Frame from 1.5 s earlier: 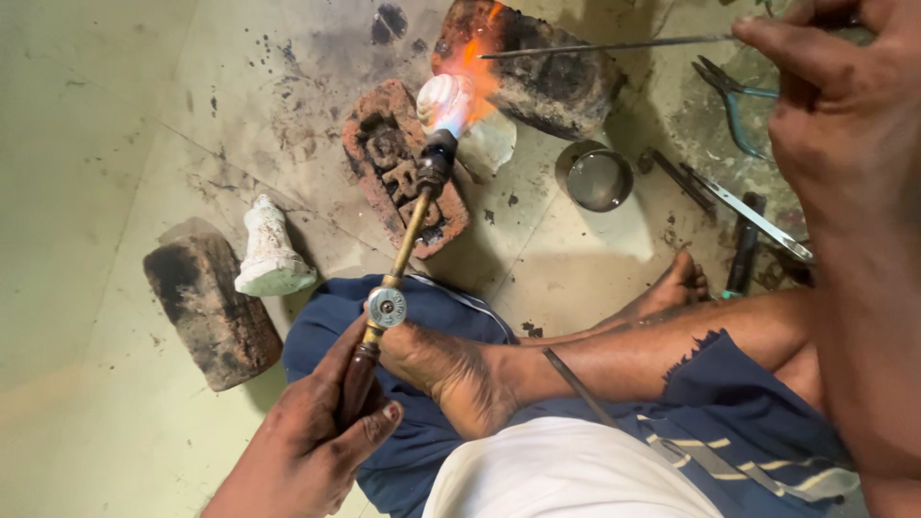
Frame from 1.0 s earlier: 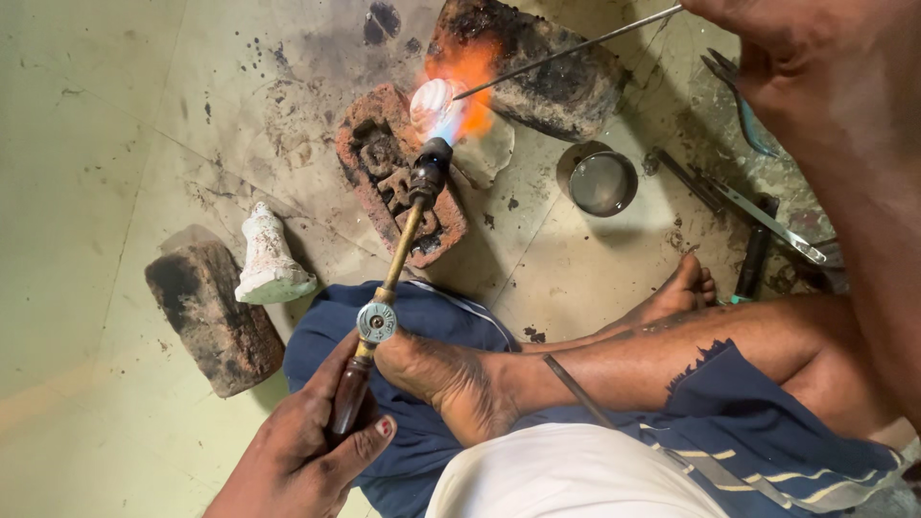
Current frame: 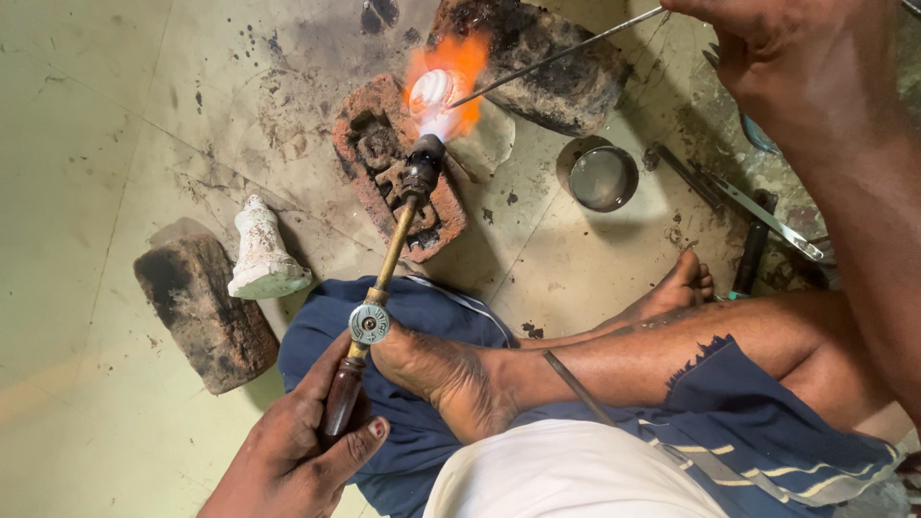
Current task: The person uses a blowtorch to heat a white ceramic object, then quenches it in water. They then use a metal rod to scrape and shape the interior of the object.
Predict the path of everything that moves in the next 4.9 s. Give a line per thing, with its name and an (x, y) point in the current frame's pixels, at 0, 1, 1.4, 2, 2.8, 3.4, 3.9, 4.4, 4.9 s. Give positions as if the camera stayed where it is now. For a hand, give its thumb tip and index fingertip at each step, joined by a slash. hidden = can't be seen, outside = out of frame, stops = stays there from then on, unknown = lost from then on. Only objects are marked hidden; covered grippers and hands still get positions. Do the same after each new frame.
thin metal rod with looped end: (633, 22) (629, 25) (631, 27) (634, 30) (631, 38) (633, 39) (638, 37) (629, 43) (637, 38)
right hand: (733, 30)/(679, 3) (732, 27)/(673, 2) (735, 31)/(676, 4) (730, 37)/(686, 10) (731, 42)/(687, 21) (727, 34)/(689, 23) (718, 26)/(692, 22) (719, 40)/(682, 27) (724, 31)/(688, 22)

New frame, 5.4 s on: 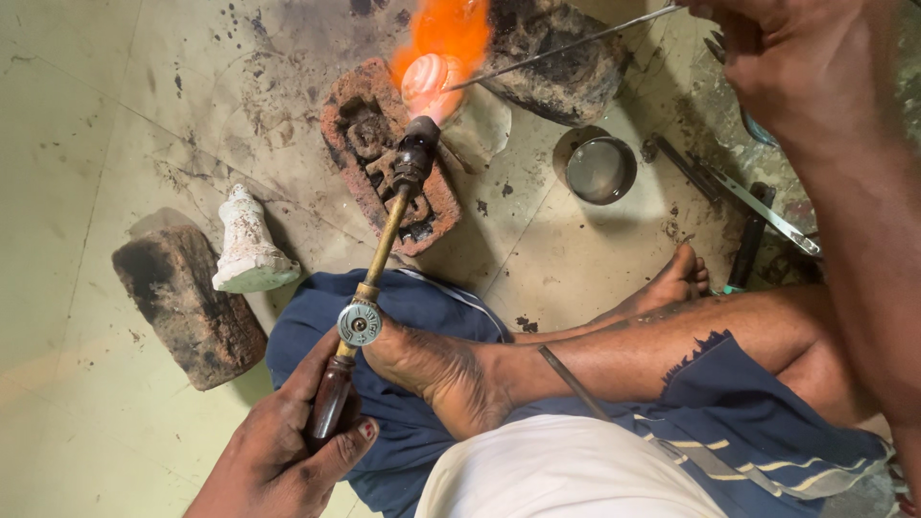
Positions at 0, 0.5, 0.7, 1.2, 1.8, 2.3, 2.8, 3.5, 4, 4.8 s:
brass blowtorch with dark handle: (376, 269) (372, 269) (369, 267) (370, 268) (340, 300) (381, 284) (375, 281) (380, 287) (379, 284) (335, 289)
thin metal rod with looped end: (639, 22) (643, 15) (643, 16) (631, 17) (593, 21) (579, 23) (581, 24) (577, 26) stops
left hand: (369, 430)/(345, 335) (365, 432)/(343, 335) (365, 432)/(342, 336) (362, 438)/(338, 341) (345, 462)/(302, 373) (375, 446)/(349, 350) (369, 445)/(343, 345) (373, 448)/(345, 353) (371, 447)/(345, 351) (345, 455)/(309, 363)
right hand: (739, 11)/(699, 7) outside/(709, 12) (738, 4)/(709, 14) (763, 3)/(758, 41) outside/(768, 20) outside/(778, 12) outside/(783, 19) outside/(791, 12) stops

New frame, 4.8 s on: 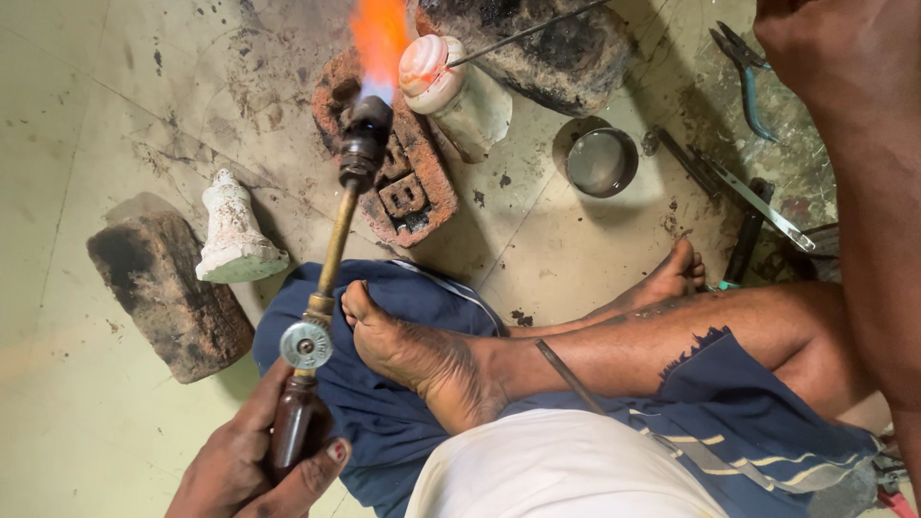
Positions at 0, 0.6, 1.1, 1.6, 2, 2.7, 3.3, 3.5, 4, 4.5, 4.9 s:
brass blowtorch with dark handle: (327, 281) (382, 267) (392, 296) (353, 318) (359, 297) (372, 286) (374, 283) stops
thin metal rod with looped end: (573, 14) (653, 17) (645, 171) (571, 270) (546, 274) (531, 262) (532, 263) (527, 270) (530, 269) stops
left hand: (338, 451)/(300, 356) (375, 426)/(355, 326) (363, 445)/(356, 338) (334, 467)/(336, 355) (340, 448)/(340, 340) (350, 439)/(347, 327) (351, 435)/(350, 323) stops
right hand: outside/(796, 13) (772, 21)/(741, 21) (679, 196)/(677, 178) (584, 303)/(581, 265) (553, 290)/(549, 249) (538, 270)/(532, 235) (540, 276)/(532, 239) (535, 284)/(527, 243) (538, 280)/(530, 242) stops

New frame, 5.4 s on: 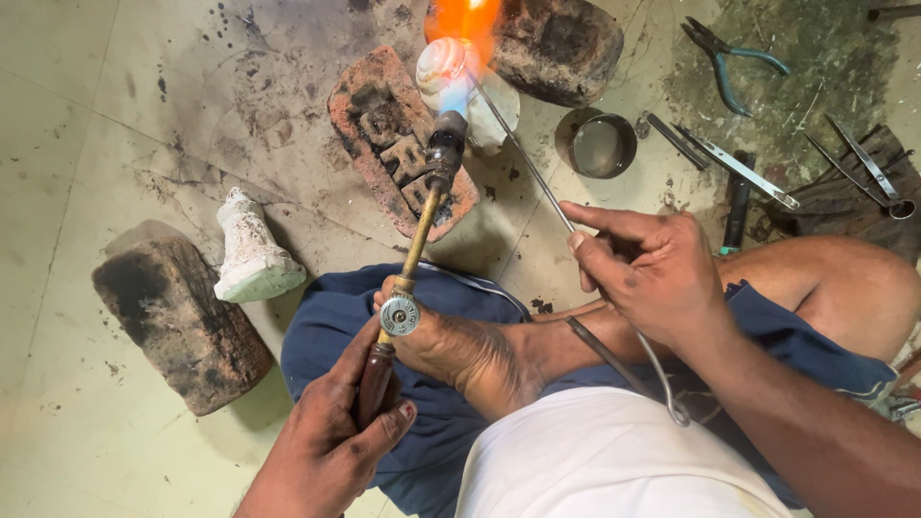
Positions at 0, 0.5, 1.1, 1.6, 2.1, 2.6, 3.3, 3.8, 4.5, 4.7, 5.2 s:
brass blowtorch with dark handle: (410, 265) (410, 265) (372, 270) (378, 286) (425, 316) (524, 358) (372, 344) (164, 432) (198, 394) (188, 395) (188, 395)
thin metal rod with looped end: (573, 230) (567, 236) (566, 240) (646, 254) (609, 276) (622, 295) (622, 295) (609, 297) (645, 322) (649, 334) (608, 263)
left hand: (410, 416)/(392, 314) (410, 418)/(389, 315) (383, 425)/(370, 327) (388, 432)/(369, 326) (424, 431)/(386, 335) (494, 442)/(454, 372) (407, 403)/(344, 352) (250, 435)/(227, 430) (277, 409)/(219, 406) (236, 433)/(165, 458) (355, 373)/(308, 362)
right hand: (576, 244)/(563, 209) (574, 247)/(558, 215) (574, 249)/(558, 217) (661, 282)/(651, 243) (611, 295)/(607, 260) (536, 432)/(485, 402) (366, 345)/(402, 343) (590, 258)/(616, 223) (632, 289)/(650, 285) (645, 299)/(656, 291) (550, 221)/(554, 209)

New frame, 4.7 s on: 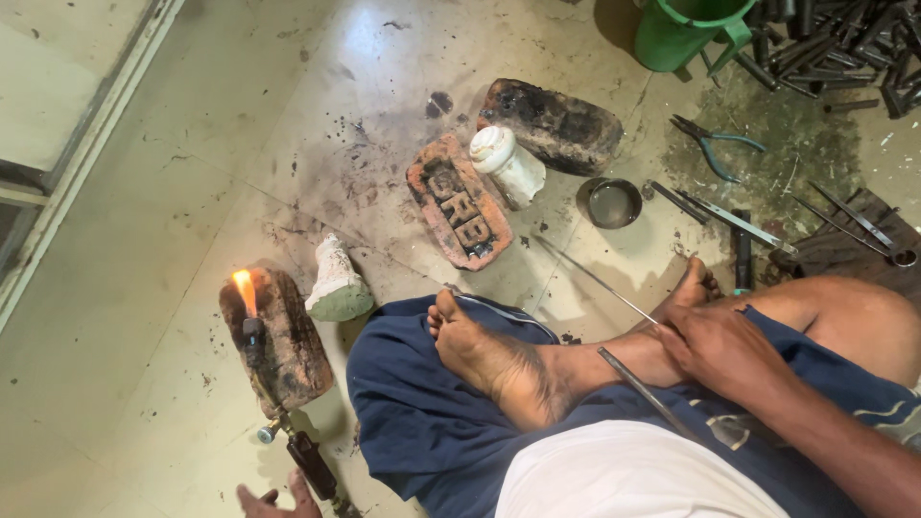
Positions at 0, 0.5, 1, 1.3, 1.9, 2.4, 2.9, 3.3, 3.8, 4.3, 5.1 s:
thin metal rod with looped end: (648, 318) (596, 263) (567, 230) stops
smooth white ceramic cylinder with ridged cap: (508, 164) (508, 164) (508, 164) (508, 164) (508, 164) (508, 164) (510, 164) (507, 155) (646, 17) outside outside
blue-handled pliers: (704, 135) (704, 135) (704, 135) (704, 135) (622, 212) (549, 228) (555, 215) (555, 191) (737, 19) outside outside
left hand: (292, 457)/(231, 471) (406, 390)/(370, 372) (393, 368)/(376, 353) (388, 363)/(373, 351) (390, 362)/(376, 348) (390, 361)/(378, 349) (389, 360)/(378, 348) (390, 360)/(379, 347) (395, 362)/(383, 348) (396, 373)/(384, 358) (398, 381)/(384, 367)
right hand: (663, 331)/(674, 327) (578, 272)/(581, 264) (721, 214)/(721, 196) (709, 165)/(731, 120) (645, 224)/(640, 227) (550, 232)/(553, 244) (556, 228)/(565, 233) (560, 199)/(568, 209) (769, 29)/(780, 34) outside outside

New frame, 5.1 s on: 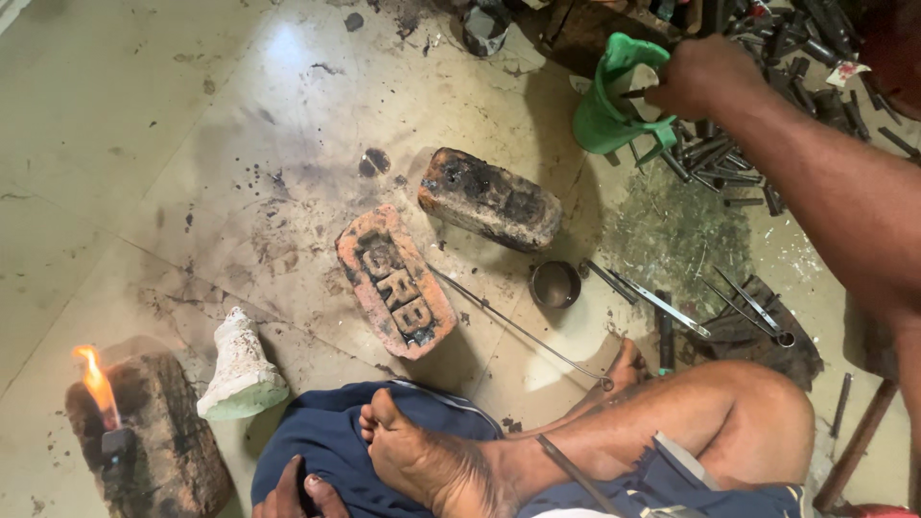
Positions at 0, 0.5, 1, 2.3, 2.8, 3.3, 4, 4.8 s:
smooth white ceramic cylinder with ridged cap: (645, 89) (645, 89) (643, 76) (671, 38) (677, 50) (677, 63) (628, 40) (663, 36)
blue-handled pliers: (642, 92) (643, 90) (666, 78) (704, 49) (728, 34) (743, 33) (699, 50) (710, 88)
right hand: (643, 100)/(668, 99) (646, 98)/(670, 95) (664, 90)/(695, 92) (726, 69)/(762, 64) (735, 51)/(765, 27) (765, 26)/(771, 36) (722, 54)/(718, 64) (723, 90)/(710, 111)

